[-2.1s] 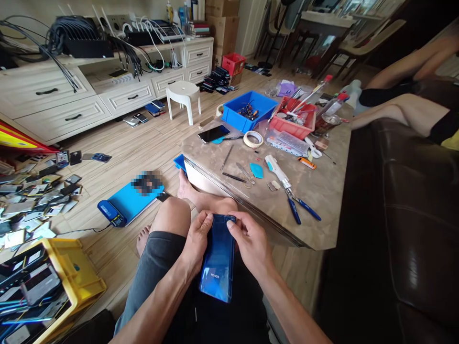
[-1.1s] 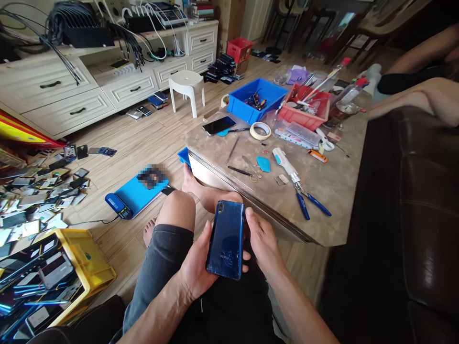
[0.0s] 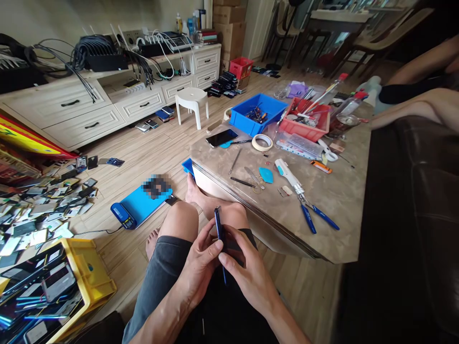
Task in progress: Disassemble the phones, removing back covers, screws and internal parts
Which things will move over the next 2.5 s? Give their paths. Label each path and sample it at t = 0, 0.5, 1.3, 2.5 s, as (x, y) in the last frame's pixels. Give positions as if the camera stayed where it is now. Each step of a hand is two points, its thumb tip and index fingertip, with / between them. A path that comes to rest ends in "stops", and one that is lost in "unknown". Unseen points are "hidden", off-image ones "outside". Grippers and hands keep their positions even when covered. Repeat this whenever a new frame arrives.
blue smartphone: (220, 245) (219, 245) (231, 247) (231, 272)
left hand: (221, 240)/(217, 217) (220, 242)/(217, 219) (230, 257)/(227, 228) (220, 244)/(223, 263)
right hand: (221, 251)/(222, 224) (227, 243)/(225, 222) (236, 228)/(231, 215) (232, 246)/(227, 249)

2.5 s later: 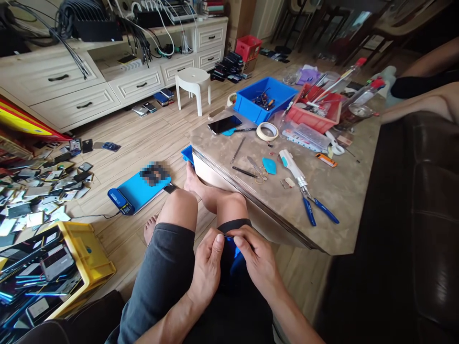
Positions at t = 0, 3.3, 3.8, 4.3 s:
left hand: (221, 233)/(223, 251) (43, 196)/(60, 210) unknown

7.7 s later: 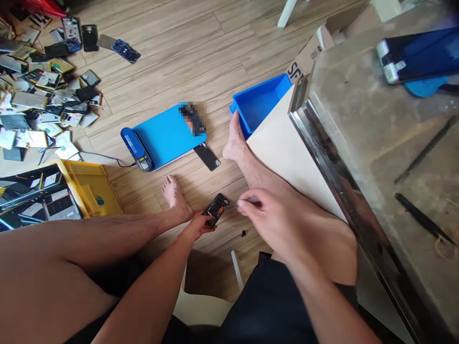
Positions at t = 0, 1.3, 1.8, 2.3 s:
opened black phone with exposed internals: (215, 209) (200, 207) (194, 201) (198, 196)
left hand: (213, 212)/(214, 213) (201, 205)/(204, 208) (194, 193)/(193, 193) (195, 195)/(196, 187)
right hand: (236, 191)/(234, 189) (211, 219)/(208, 219) (211, 211)/(210, 215) unknown

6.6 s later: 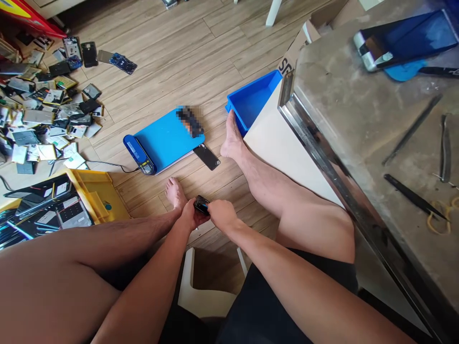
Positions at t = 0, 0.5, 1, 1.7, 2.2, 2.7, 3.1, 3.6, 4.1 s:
opened black phone with exposed internals: (202, 206) (206, 210) (210, 212) (208, 211) (214, 218) (210, 217) stops
right hand: (208, 215)/(211, 211) (211, 220)/(215, 217) (209, 218)/(213, 212) (213, 222)/(215, 218) (213, 143)/(218, 131) (215, 145)/(219, 133) (217, 143)/(219, 130) (214, 140)/(217, 132) (210, 144)/(216, 129)

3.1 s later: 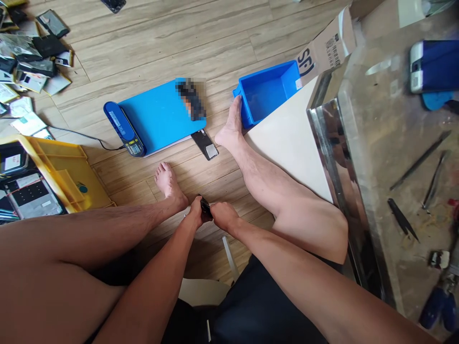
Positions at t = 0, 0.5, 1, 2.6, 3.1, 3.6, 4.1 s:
opened black phone with exposed internals: (205, 209) (204, 209) (204, 210) (188, 211) (190, 210) (188, 200) (190, 196)
left hand: (204, 195)/(209, 199) (204, 195)/(208, 199) (201, 193)/(197, 193) (192, 203)/(189, 205) (195, 203)/(191, 205) (193, 193)/(190, 195) (194, 189)/(191, 186)
right hand: (220, 132)/(224, 118) (218, 128)/(221, 119) (213, 133)/(222, 116) (187, 225)/(191, 219) (189, 225)/(192, 219) (191, 218)/(194, 213) (188, 209)/(191, 203)

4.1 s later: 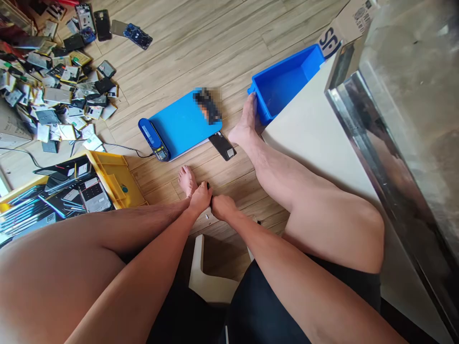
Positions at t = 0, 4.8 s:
left hand: (213, 189)/(210, 186) (208, 178)/(206, 178)
right hand: (208, 208)/(210, 203) (226, 109)/(228, 113)

